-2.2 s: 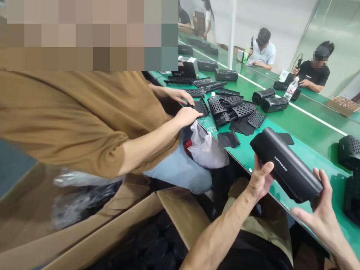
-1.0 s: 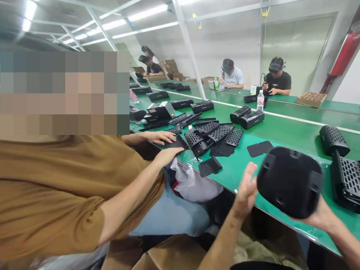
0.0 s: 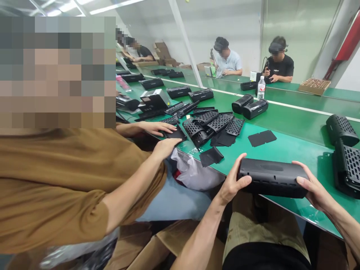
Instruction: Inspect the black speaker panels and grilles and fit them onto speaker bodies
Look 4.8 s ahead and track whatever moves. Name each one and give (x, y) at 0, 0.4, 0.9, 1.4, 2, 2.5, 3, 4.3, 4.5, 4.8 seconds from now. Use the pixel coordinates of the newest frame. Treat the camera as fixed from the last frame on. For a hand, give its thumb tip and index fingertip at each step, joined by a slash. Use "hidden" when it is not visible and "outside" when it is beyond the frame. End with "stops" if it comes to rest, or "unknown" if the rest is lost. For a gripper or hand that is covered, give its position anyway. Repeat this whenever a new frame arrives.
black speaker with perforated grille: (273, 178) (274, 179) (303, 117) (314, 118) (329, 119) stops
black mesh fabric sheet: (262, 138) (262, 138) (262, 138) (262, 138) (256, 143) (261, 141) (306, 111) (305, 166) (293, 170) (287, 174)
left hand: (249, 175)/(246, 155) (246, 152)/(250, 149) (251, 167)/(252, 166) (255, 166)/(256, 168) (245, 171)/(246, 181) (258, 153)/(256, 144) (254, 147)/(251, 140) (277, 156)/(274, 162) (295, 162)/(293, 162) (289, 162)/(286, 164)
right hand: (298, 174)/(292, 161) (298, 184)/(294, 166) (308, 104)/(303, 104) (283, 119)/(285, 124) (254, 140)/(257, 142) (261, 138)/(263, 140) (315, 100)/(311, 102) (313, 159)/(307, 168) (293, 173)/(290, 179) (297, 173)/(286, 165)

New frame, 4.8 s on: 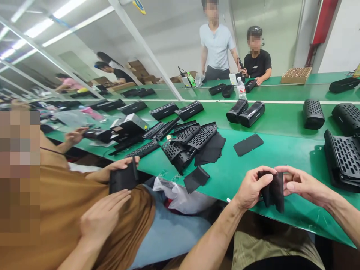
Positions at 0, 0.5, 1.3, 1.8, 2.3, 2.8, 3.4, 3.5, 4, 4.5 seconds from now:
curved black perforated grille panel: (268, 189) (271, 181) (269, 187) (266, 185) (269, 186) stops
black mesh fabric sheet: (276, 191) (272, 187) (268, 190) (266, 188) (268, 188) stops
left hand: (275, 176)/(275, 175) (256, 177)/(253, 182) (251, 178)/(249, 183) (249, 181)/(247, 177) (253, 184)/(249, 177) (251, 186)/(252, 176) (251, 193)/(253, 177) (251, 193)/(253, 177) (252, 191)/(251, 179) (252, 193)/(251, 180)
right hand: (288, 185)/(276, 173) (281, 172)/(290, 179) (283, 172)/(287, 174) (281, 180)/(282, 177) (284, 174)/(287, 178) (286, 176)/(290, 176) (289, 176)/(291, 176) (288, 176)/(291, 176) (287, 175)/(291, 176) (287, 175)/(289, 174)

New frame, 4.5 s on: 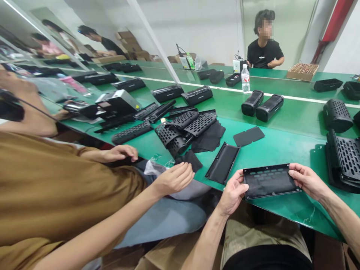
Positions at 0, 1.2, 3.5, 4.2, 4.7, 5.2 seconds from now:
curved black perforated grille panel: (270, 181) (269, 183) hidden (254, 180) (257, 201) (256, 209)
black mesh fabric sheet: (270, 183) (269, 185) hidden (254, 181) (257, 203) (255, 210)
right hand: (287, 171)/(288, 170) (288, 175)/(288, 172) (270, 167)/(268, 166) (255, 209)/(261, 203) (273, 208)/(273, 210) (264, 218)/(262, 218)

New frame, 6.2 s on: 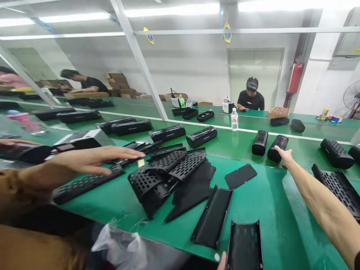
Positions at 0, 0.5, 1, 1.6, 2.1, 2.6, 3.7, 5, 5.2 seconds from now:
black speaker body: (278, 148) (288, 134) (288, 199) (267, 255) (262, 261) (265, 268) (258, 251) (272, 252) (280, 255)
curved black perforated grille panel: hidden hidden outside (251, 254) (250, 253) (257, 259) (260, 247) (273, 259) (280, 260)
right hand: (273, 143)/(286, 148) (293, 133)/(289, 136) (306, 190)/(288, 193) (283, 250)/(271, 191) (276, 256)/(266, 196) (279, 257)/(270, 196) (283, 260)/(289, 204) (291, 241)/(274, 198) (307, 247)/(295, 195)

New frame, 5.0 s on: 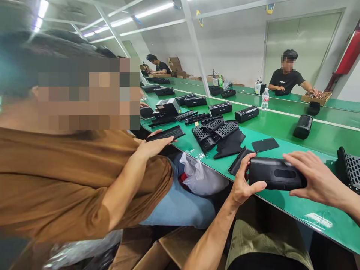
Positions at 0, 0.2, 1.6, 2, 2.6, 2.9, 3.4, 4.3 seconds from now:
curved black mesh-lined grille panel: (238, 161) (238, 161) (238, 161) (238, 161) (243, 165) (247, 169) (261, 188) (265, 188)
left hand: (264, 184)/(254, 155) (260, 188)/(252, 159) (252, 152)/(246, 137) (222, 167)/(221, 172) (231, 167)/(230, 167) (231, 166)/(233, 170) (241, 184)/(242, 179) (246, 182)/(246, 179)
right hand: (293, 187)/(286, 156) (304, 190)/(305, 160) unknown

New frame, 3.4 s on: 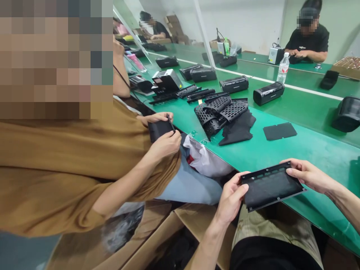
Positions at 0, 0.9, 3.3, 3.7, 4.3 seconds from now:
black speaker body: (346, 114) (346, 114) (310, 142) (313, 157) (292, 170)
curved black mesh-lined grille panel: (272, 185) (276, 185) (257, 174) (266, 171) (276, 172)
left hand: (250, 184)/(250, 174) (256, 182)/(255, 173) (223, 184)/(254, 179) (233, 187)/(261, 180) (253, 198)/(263, 163)
right hand: (285, 170)/(278, 168) (291, 167)/(282, 165) (344, 158)/(313, 140) (331, 182)/(316, 149) (287, 196)/(288, 150)

